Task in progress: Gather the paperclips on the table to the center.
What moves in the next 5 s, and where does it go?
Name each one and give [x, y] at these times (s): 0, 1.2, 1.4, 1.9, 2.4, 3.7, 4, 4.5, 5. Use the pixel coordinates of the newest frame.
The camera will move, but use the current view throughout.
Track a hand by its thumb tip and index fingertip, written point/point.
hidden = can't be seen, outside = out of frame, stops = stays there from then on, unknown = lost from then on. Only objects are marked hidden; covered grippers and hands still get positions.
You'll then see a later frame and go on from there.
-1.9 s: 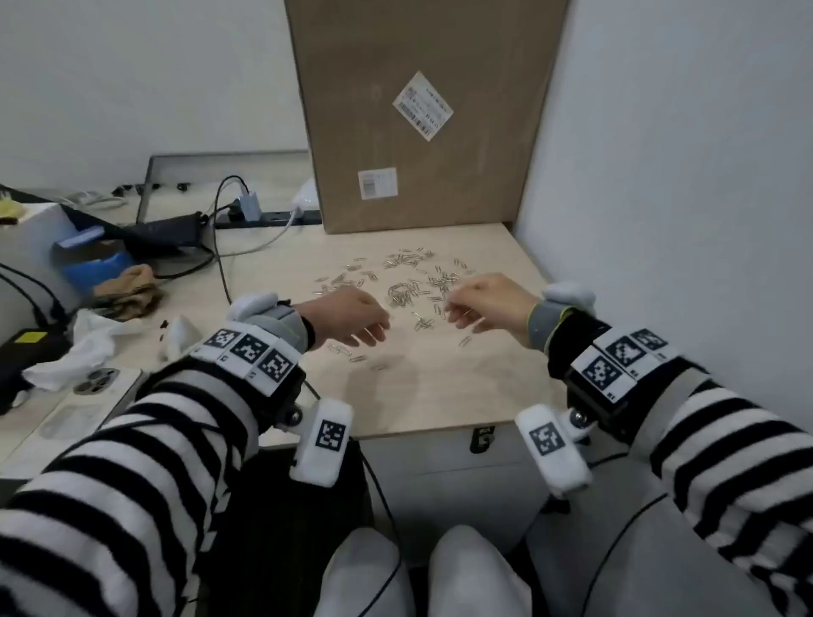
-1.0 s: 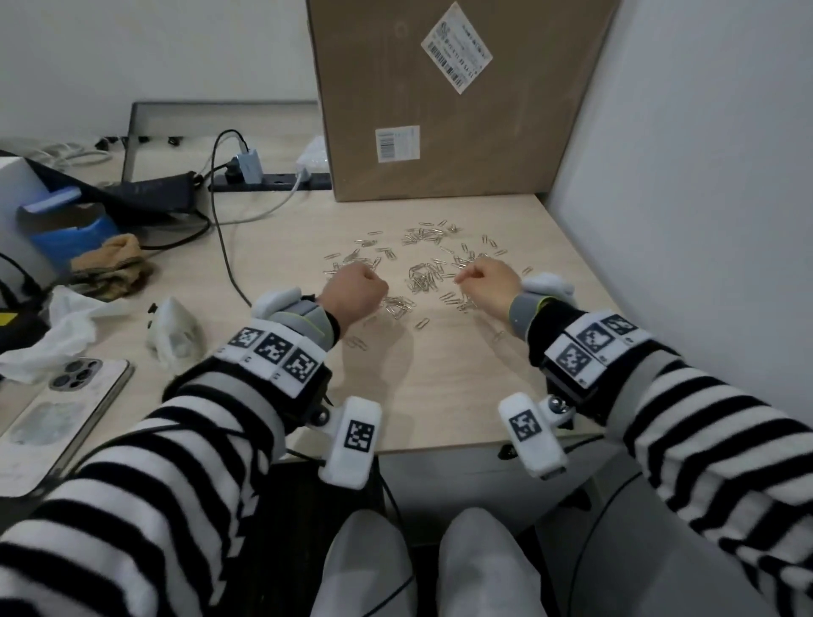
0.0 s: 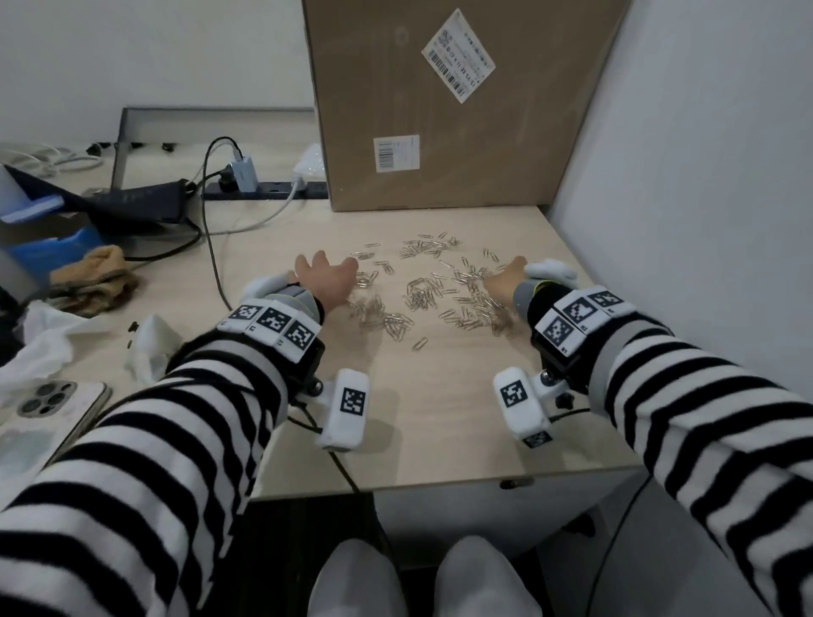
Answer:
pile of metal paperclips: [423, 290] [425, 300] [429, 302] [429, 303] [427, 293] [426, 311] [433, 312] stops
left hand: [352, 263]/[322, 255] [399, 227]/[390, 238] [429, 221]/[416, 236] [422, 253]/[423, 261] [412, 294]/[410, 289] [433, 253]/[422, 252] [442, 261]/[438, 265] [415, 287]/[391, 286] [419, 295]/[421, 308]
right hand: [488, 281]/[503, 273] [454, 251]/[459, 243] [439, 252]/[437, 238] [448, 276]/[435, 276] [449, 315]/[456, 326] [475, 257]/[480, 252] [448, 276]/[435, 268] [507, 303]/[511, 311] [483, 293]/[477, 309]

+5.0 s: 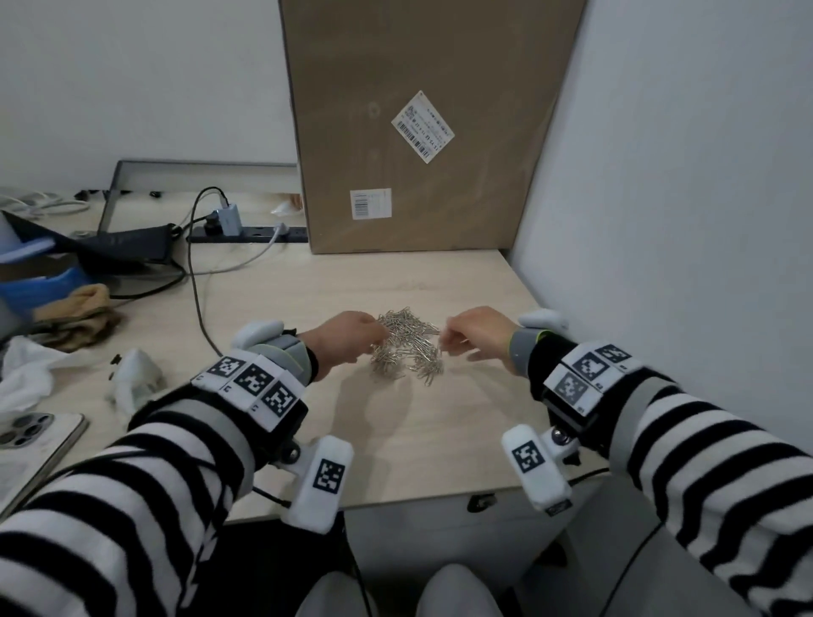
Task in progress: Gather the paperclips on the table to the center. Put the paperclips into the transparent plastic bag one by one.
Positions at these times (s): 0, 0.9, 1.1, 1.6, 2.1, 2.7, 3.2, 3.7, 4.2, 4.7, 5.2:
small transparent plastic bag: hidden hidden [527, 392] [531, 399] [506, 311] [424, 276] [403, 311] [386, 339] [401, 344] [388, 342] [342, 290]
left hand: [388, 328]/[391, 340] [445, 342]/[449, 353] [473, 372]/[476, 379] [529, 407]/[524, 409] [496, 293]/[489, 293] [410, 224]/[409, 228] [358, 287]/[355, 289] [375, 320]/[372, 326] [386, 326]/[392, 337] [370, 325]/[376, 330] [326, 250]/[330, 254]
right hand: [446, 327]/[441, 340] [520, 315]/[518, 319] [543, 364]/[548, 363] [535, 382]/[541, 391] [531, 286]/[524, 292] [427, 231]/[441, 239] [407, 364]/[418, 329] [427, 342]/[419, 343] [403, 314]/[406, 315] [410, 285]/[403, 307] [391, 363]/[398, 329]

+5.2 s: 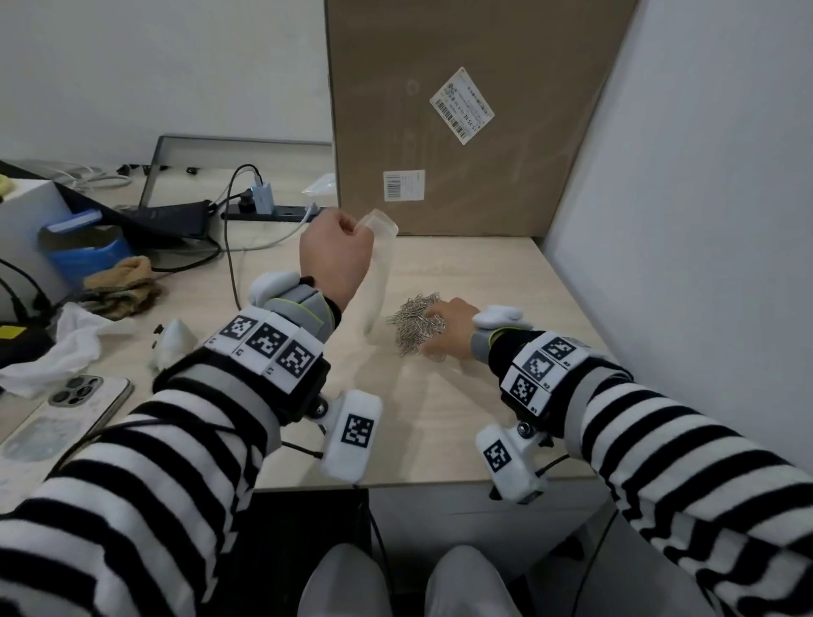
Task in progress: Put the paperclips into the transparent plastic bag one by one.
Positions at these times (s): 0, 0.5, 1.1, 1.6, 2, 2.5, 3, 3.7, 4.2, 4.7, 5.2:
small transparent plastic bag: [375, 271] [381, 272] [397, 283] [422, 318] [409, 321] [371, 264] hidden hidden [419, 313] [408, 329] [404, 309]
left hand: [361, 230]/[365, 234] [367, 237]/[371, 239] [389, 243]/[391, 248] [416, 280]/[422, 282] [405, 277]/[411, 280] [340, 211]/[346, 217] [366, 274]/[366, 281] [385, 290]/[389, 296] [406, 295]/[410, 298] [397, 294]/[403, 297] [391, 272]/[395, 275]
right hand: [419, 347]/[427, 314] [422, 338]/[417, 333] [448, 275]/[454, 273] [442, 278]/[447, 279] [440, 257]/[444, 259] [414, 243]/[421, 260] [421, 314]/[433, 291] [428, 309]/[426, 310] [434, 264]/[435, 262] [420, 293]/[416, 294] [417, 286]/[422, 298]

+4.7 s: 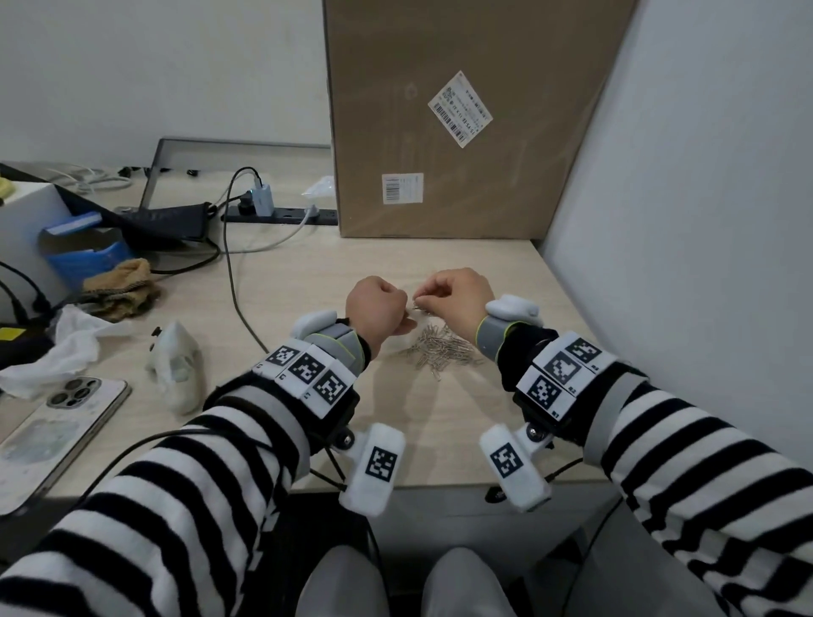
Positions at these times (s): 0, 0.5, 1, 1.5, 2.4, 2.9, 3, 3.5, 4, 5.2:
pile of metal paperclips: [441, 346] [441, 346] [441, 346] [441, 346] [441, 346] [441, 346] [441, 346] [415, 336] [408, 334] [443, 356]
small transparent plastic bag: [405, 333] [401, 313] [350, 271] [317, 301] [365, 337] [366, 338] [367, 340] [367, 341] [368, 341] [414, 343]
left hand: [394, 298]/[400, 301] [388, 276]/[392, 279] [327, 224]/[331, 223] [296, 262]/[297, 264] [348, 341]/[358, 355] [353, 347]/[347, 356] [353, 348]/[348, 357] [355, 349]/[350, 363] [355, 349]/[349, 354] [403, 319]/[407, 328]
right hand: [418, 297]/[413, 298] [415, 290]/[420, 302] [429, 276]/[427, 297] [365, 356]/[362, 326] [450, 363]/[454, 379] [467, 330]/[460, 339] [490, 338]/[488, 344] [442, 334]/[457, 322] [430, 356]/[426, 347] [422, 309]/[411, 309]

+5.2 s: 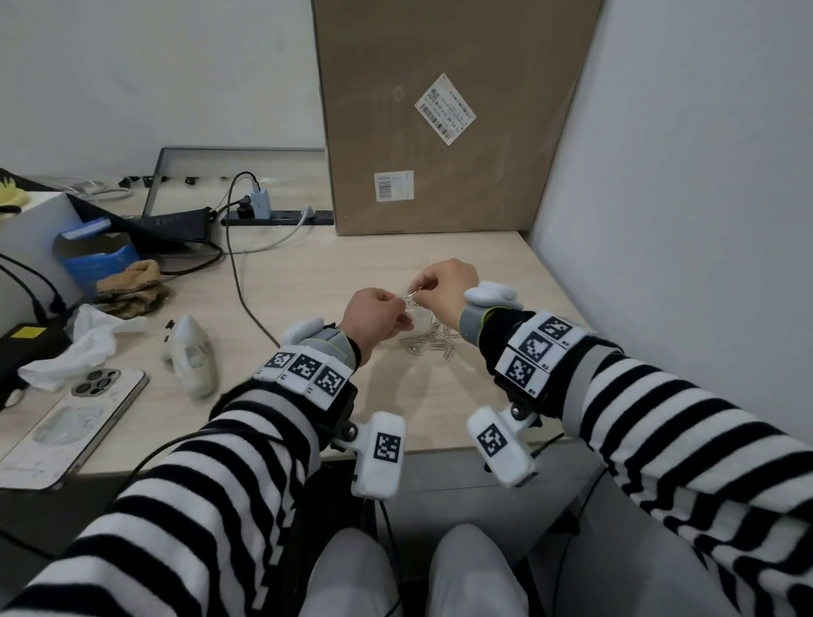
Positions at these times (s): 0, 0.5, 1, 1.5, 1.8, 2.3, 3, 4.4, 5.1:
pile of metal paperclips: [432, 336] [432, 336] [432, 336] [432, 336] [432, 336] [432, 336] [432, 336] [432, 336] [417, 313]
small transparent plastic bag: [412, 323] [393, 313] [383, 313] [401, 315] [418, 315] [410, 327] [406, 315] [384, 282] [365, 311]
left hand: [401, 302]/[404, 309] [368, 287]/[371, 288] [363, 278]/[365, 281] [383, 291]/[388, 292] [402, 293]/[406, 296] [401, 292]/[409, 296] [398, 289]/[407, 298] [358, 233]/[366, 235] [351, 304]/[358, 311]
right hand: [418, 291]/[408, 293] [420, 287]/[420, 283] [408, 339]/[409, 325] [440, 306]/[446, 307] [448, 272]/[455, 274] [422, 288]/[420, 288] [427, 295]/[433, 303] [431, 231]/[425, 256] [424, 333]/[418, 333]

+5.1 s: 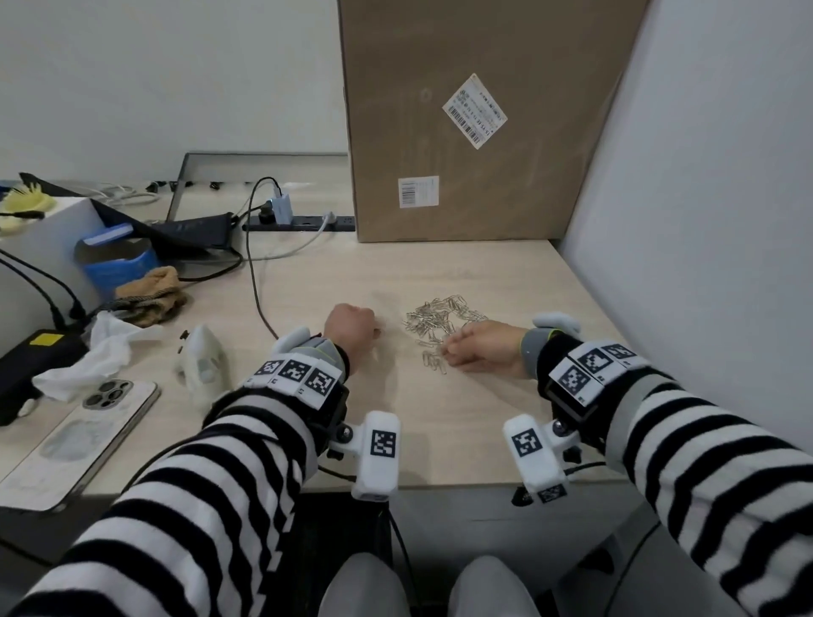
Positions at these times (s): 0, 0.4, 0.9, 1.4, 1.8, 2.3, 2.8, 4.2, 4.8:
pile of metal paperclips: [441, 328] [440, 334] [447, 336] [444, 338] [437, 339] [448, 343] stops
small transparent plastic bag: [385, 324] [381, 315] [380, 309] [382, 305] [392, 308] [405, 309] [417, 314] stops
left hand: [370, 316]/[378, 324] [360, 313]/[373, 312] [362, 311]/[376, 313] [365, 309]/[380, 309] [381, 310]/[381, 313] [395, 289]/[390, 298] [403, 292]/[402, 303] [401, 288]/[403, 294] [412, 287]/[413, 296]
right hand: [448, 350]/[442, 349] [419, 318]/[411, 301] [430, 313]/[428, 304] [429, 318]/[428, 316] [445, 355]/[443, 331] [459, 325]/[460, 321] [474, 314]/[479, 309] [460, 376]/[462, 333] [471, 335]/[469, 333]

